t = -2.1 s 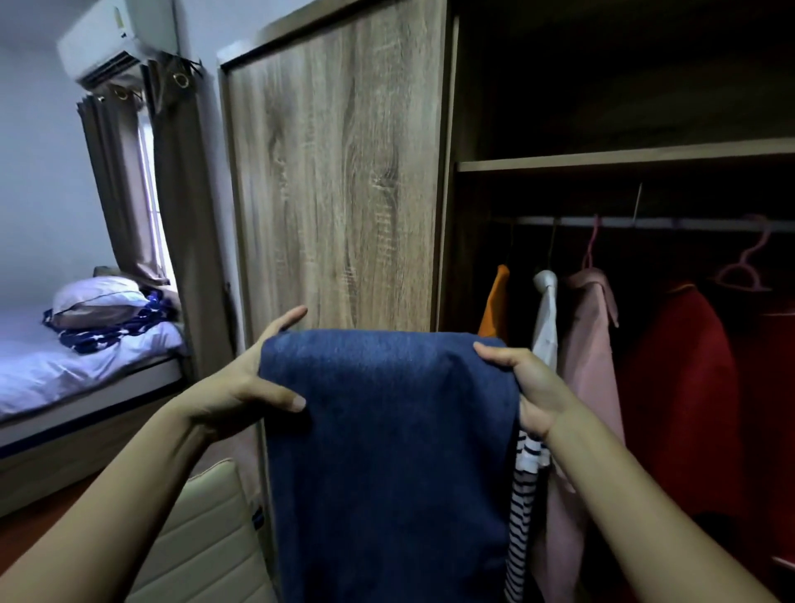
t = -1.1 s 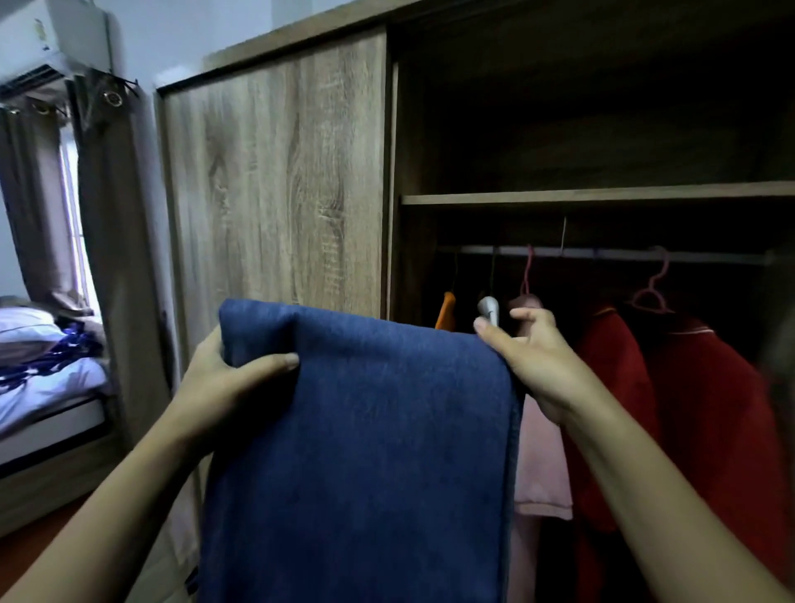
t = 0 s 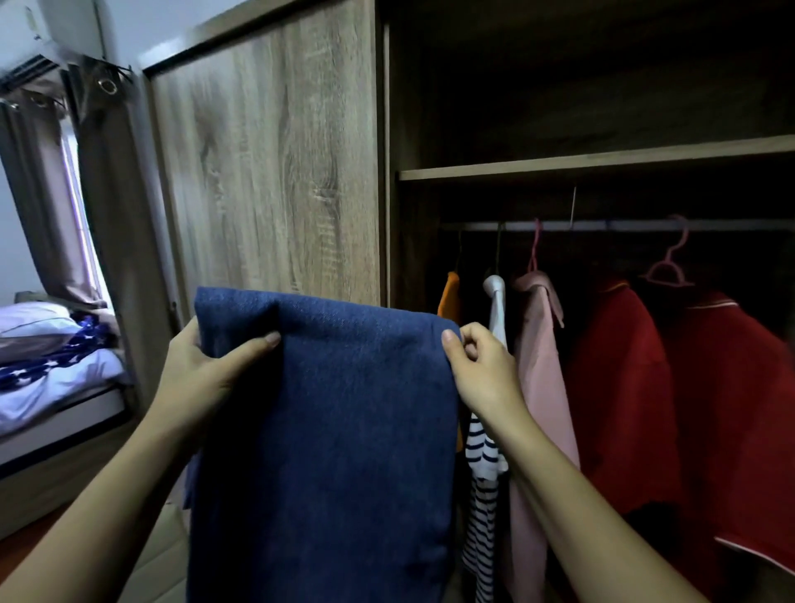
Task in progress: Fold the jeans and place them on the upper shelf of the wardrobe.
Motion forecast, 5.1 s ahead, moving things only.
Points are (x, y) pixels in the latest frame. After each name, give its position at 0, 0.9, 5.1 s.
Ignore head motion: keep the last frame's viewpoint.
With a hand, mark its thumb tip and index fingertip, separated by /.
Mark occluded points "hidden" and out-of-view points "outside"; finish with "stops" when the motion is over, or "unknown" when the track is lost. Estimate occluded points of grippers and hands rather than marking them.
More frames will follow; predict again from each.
blue jeans: (329, 441) (362, 456) (433, 388)
left hand: (277, 335)/(255, 322) (257, 329)/(269, 334) (364, 320)/(363, 326)
right hand: (450, 326)/(450, 348) (414, 321)/(417, 309) (514, 391)/(545, 312)

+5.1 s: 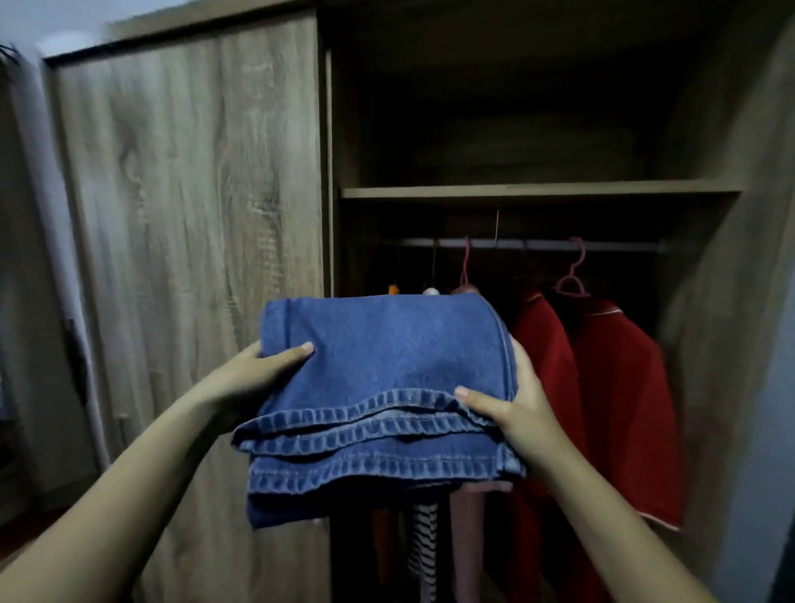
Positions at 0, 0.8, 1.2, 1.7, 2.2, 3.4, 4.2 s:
blue jeans: (383, 398) (554, 181) (564, 183) (568, 151) (603, 158) (592, 163) hidden
left hand: (313, 336)/(311, 342) (502, 144)/(464, 125) (559, 213)/(541, 131) (514, 155)/(524, 131) (564, 169)/(577, 131) (519, 205)/(509, 135) outside
right hand: (454, 395)/(478, 324) (610, 177)/(662, 142) (566, 220)/(581, 152) (648, 150)/(635, 130) (645, 161)/(642, 131) (571, 234)/(603, 147) outside/(197, 598)

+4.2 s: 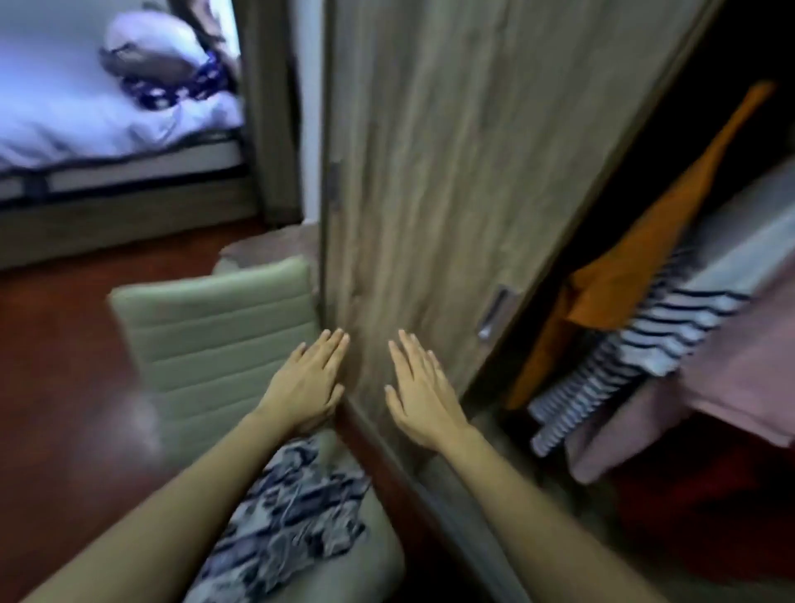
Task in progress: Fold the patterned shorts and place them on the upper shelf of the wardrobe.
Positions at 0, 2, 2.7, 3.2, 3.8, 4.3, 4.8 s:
black and white patterned shorts: (288, 522) (282, 492) (329, 446) (296, 473) (296, 484) (235, 486) (210, 486)
left hand: (340, 382)/(340, 341) (220, 406)/(220, 393) (348, 315)/(342, 293) (276, 359)/(292, 319) (366, 272)/(286, 223) unknown
right hand: (389, 386)/(394, 341) (391, 383)/(316, 378) (367, 309)/(329, 289) (351, 341)/(351, 312) (344, 345)/(378, 239) unknown

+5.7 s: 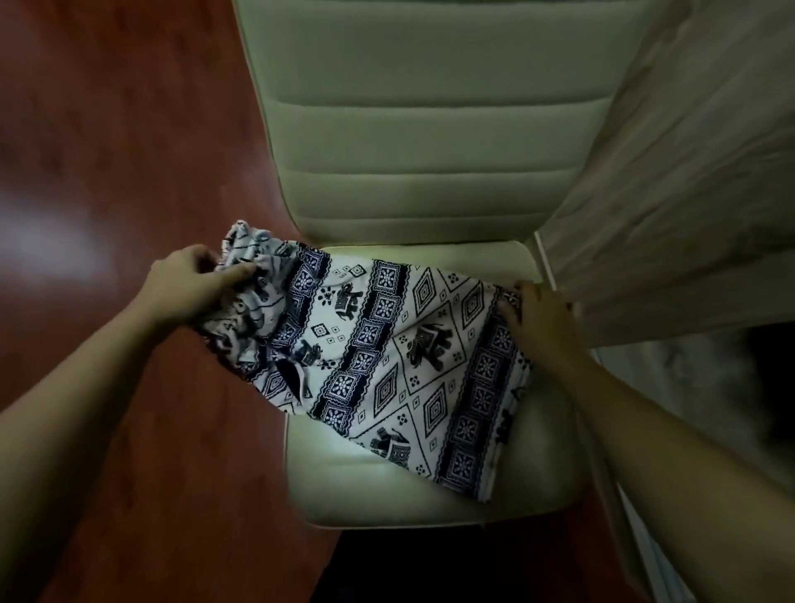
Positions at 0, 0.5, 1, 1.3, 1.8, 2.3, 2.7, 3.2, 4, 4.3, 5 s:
black and white patterned shorts: (379, 354) (426, 369) (429, 376) (429, 370) (433, 377) (430, 372) (428, 371) (418, 369) (401, 367) (409, 370) (432, 365)
left hand: (267, 266)/(230, 279) (454, 360)/(424, 319) (445, 344)/(428, 312) (382, 330)/(327, 315) (372, 322)/(348, 274) (433, 360)/(425, 316) (414, 350)/(404, 306) (390, 338)/(389, 307) (385, 327)/(367, 285) (354, 331)/(308, 301) (433, 423)/(474, 387)
right hand: (504, 303)/(520, 294) (529, 311)/(532, 313) (524, 329)/(556, 324) (492, 372)/(506, 381) (502, 366)/(514, 355) (469, 376)/(496, 341) (467, 376)/(495, 339) (421, 339)/(420, 298) (386, 353)/(415, 296) (392, 363)/(421, 316) (540, 284)/(491, 309)

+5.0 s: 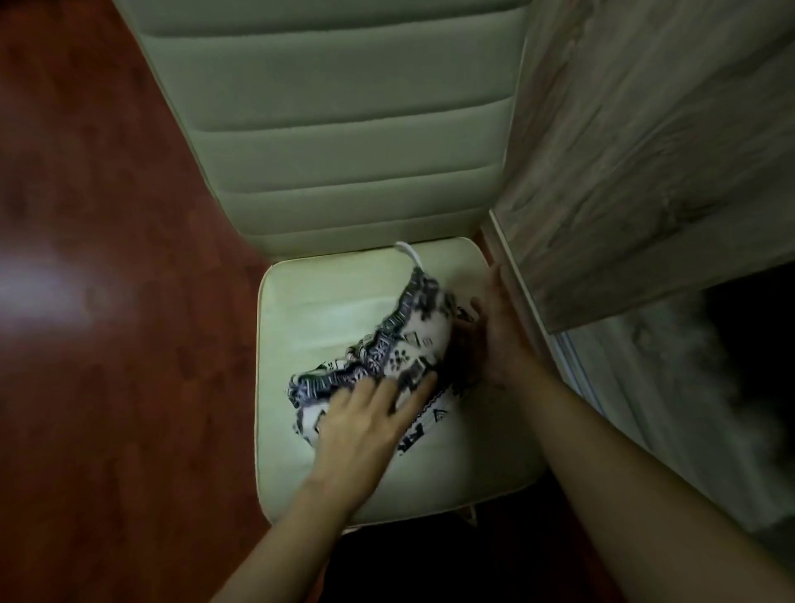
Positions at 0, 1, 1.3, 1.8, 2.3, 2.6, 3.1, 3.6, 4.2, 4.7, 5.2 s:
black and white patterned shorts: (383, 363) (401, 375) (407, 374) (405, 389) (408, 390) (403, 394) (537, 130) hidden hidden hidden hidden
left hand: (389, 418)/(422, 379) (332, 328)/(320, 343) (308, 323)/(304, 326) (314, 392)/(311, 414) (360, 394)/(322, 394) (362, 396)/(340, 399) (386, 168)/(317, 82) unknown
right hand: (473, 275)/(436, 303) (468, 321)/(467, 337) (495, 323)/(489, 338) (498, 367)/(493, 384) (441, 387)/(501, 344) (444, 380)/(472, 358) (719, 86)/(754, 101) unknown

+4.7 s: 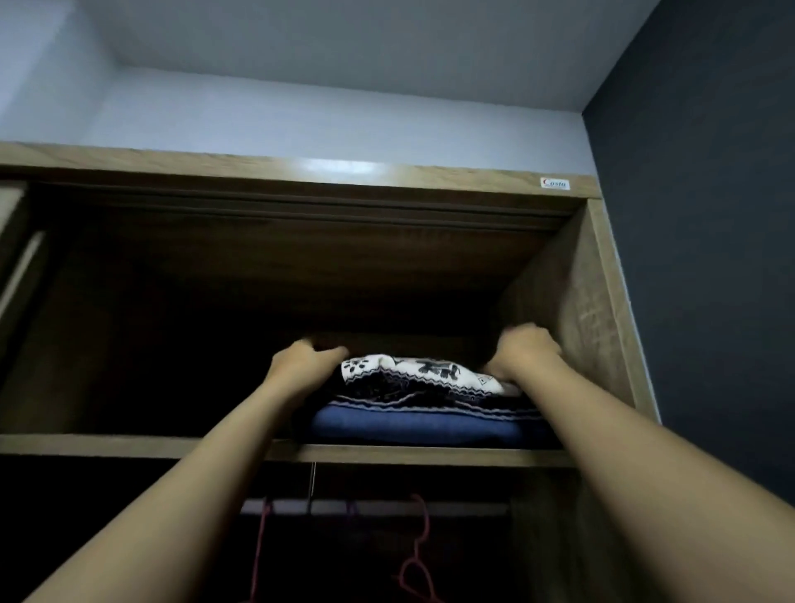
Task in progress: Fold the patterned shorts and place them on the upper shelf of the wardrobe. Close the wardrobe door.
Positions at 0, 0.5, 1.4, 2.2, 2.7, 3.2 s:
black and white patterned shorts: (416, 379) (418, 392) (390, 427) hidden hidden hidden
wooden sliding wardrobe door: (9, 211) (9, 211) (9, 211) outside outside outside
left hand: (348, 350)/(325, 352) (382, 382)/(373, 367) (84, 565)/(120, 475) outside outside outside
right hand: (484, 366)/(507, 344) (485, 381)/(503, 390) outside unknown

